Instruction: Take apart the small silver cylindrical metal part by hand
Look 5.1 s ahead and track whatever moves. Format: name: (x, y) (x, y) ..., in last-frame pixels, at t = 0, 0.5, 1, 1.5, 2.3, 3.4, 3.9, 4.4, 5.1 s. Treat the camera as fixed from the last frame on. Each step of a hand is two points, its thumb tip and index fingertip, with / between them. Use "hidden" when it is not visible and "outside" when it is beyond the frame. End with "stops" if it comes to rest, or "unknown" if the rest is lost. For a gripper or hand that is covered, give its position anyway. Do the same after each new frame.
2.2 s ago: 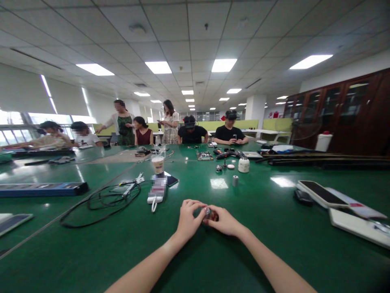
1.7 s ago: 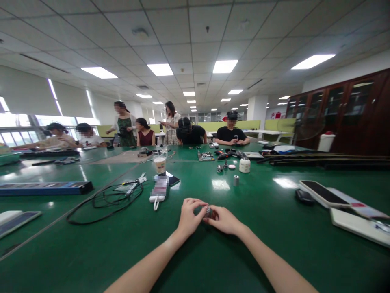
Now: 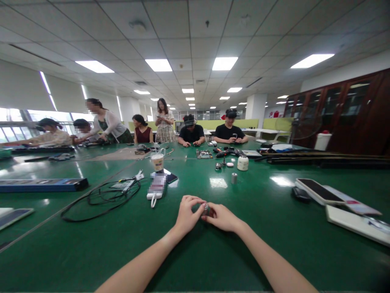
left hand: (204, 204)/(206, 203) (197, 201)/(197, 202) (197, 197)/(198, 196) (202, 202)/(203, 202) (205, 204)/(206, 202) unknown

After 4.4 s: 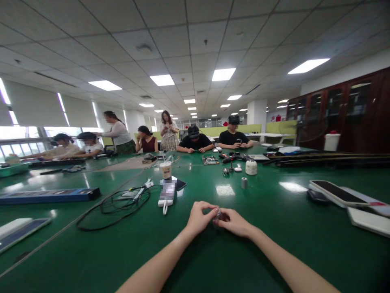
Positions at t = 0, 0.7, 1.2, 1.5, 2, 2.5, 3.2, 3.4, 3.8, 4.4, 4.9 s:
left hand: (218, 209)/(218, 208) (206, 209)/(206, 208) (219, 210)/(220, 211) (215, 208)/(217, 210) (222, 218)/(217, 211) (223, 224)/(220, 217) stops
right hand: (214, 221)/(215, 219) (214, 224)/(220, 220) (215, 224)/(217, 220) (215, 224)/(216, 221) (227, 222)/(213, 205) (218, 211)/(218, 214) (223, 210)/(227, 211) (223, 212)/(227, 211) (221, 203)/(221, 204) (216, 210)/(218, 215) (216, 213)/(216, 212)

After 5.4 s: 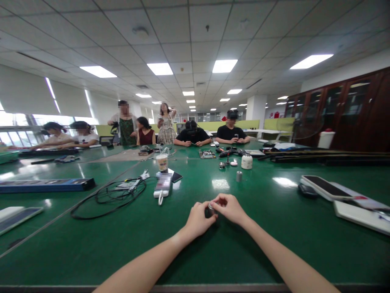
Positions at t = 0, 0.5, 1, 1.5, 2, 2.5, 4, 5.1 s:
left hand: (215, 216)/(215, 207) (215, 216)/(214, 210) (217, 216)/(216, 211) (219, 217)/(215, 210) (218, 217)/(214, 213) (218, 218)/(214, 212) (209, 202)/(209, 202) (203, 198)/(204, 197)
right hand: (211, 203)/(211, 206) (210, 203)/(212, 205) (218, 199)/(221, 200) (216, 196)/(216, 196) (212, 198)/(212, 201) (211, 200)/(213, 205) (217, 209)/(207, 205) (216, 208)/(207, 204)

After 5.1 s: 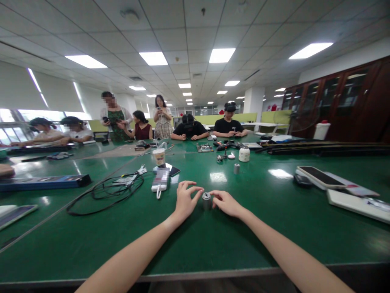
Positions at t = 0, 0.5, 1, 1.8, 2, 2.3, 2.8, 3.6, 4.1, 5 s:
left hand: (201, 190)/(202, 190) (205, 192)/(206, 192) (200, 188)/(202, 191) (203, 190)/(205, 194) (206, 195)/(208, 190) (205, 195)/(208, 192) (203, 192)/(206, 190) (199, 193)/(201, 192) (205, 193)/(206, 191) (209, 198)/(209, 189)

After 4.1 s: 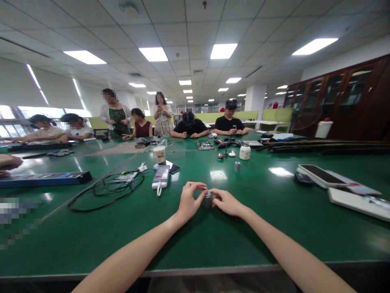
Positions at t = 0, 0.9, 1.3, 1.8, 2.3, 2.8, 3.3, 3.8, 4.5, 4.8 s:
left hand: (206, 191)/(206, 188) (210, 196)/(209, 187) (210, 197)/(206, 187) (210, 197)/(207, 187) (210, 197)/(207, 185) (210, 197)/(207, 185) (209, 196)/(207, 186) (210, 196)/(207, 188) (202, 186)/(200, 179) (197, 190)/(195, 186)

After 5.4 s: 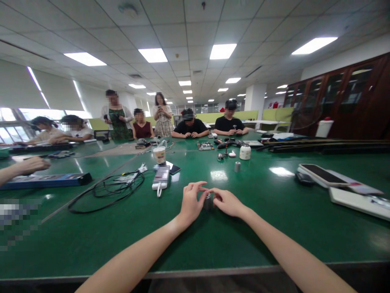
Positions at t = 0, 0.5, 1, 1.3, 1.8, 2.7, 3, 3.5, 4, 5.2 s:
left hand: (206, 191)/(206, 183) (213, 202)/(207, 189) (215, 205)/(210, 197) (211, 203)/(210, 196) (213, 204)/(209, 198) (214, 204)/(209, 198) (214, 205)/(209, 199) (211, 203)/(209, 196) (209, 203)/(209, 196) (215, 206)/(210, 198)
right hand: (216, 200)/(206, 194) (217, 194)/(206, 186) (218, 188)/(210, 192) (207, 200)/(200, 193) (208, 193)/(201, 187) (211, 201)/(208, 190) (210, 193)/(203, 186) (207, 199)/(200, 192) (207, 200)/(199, 192) (214, 190)/(213, 189)

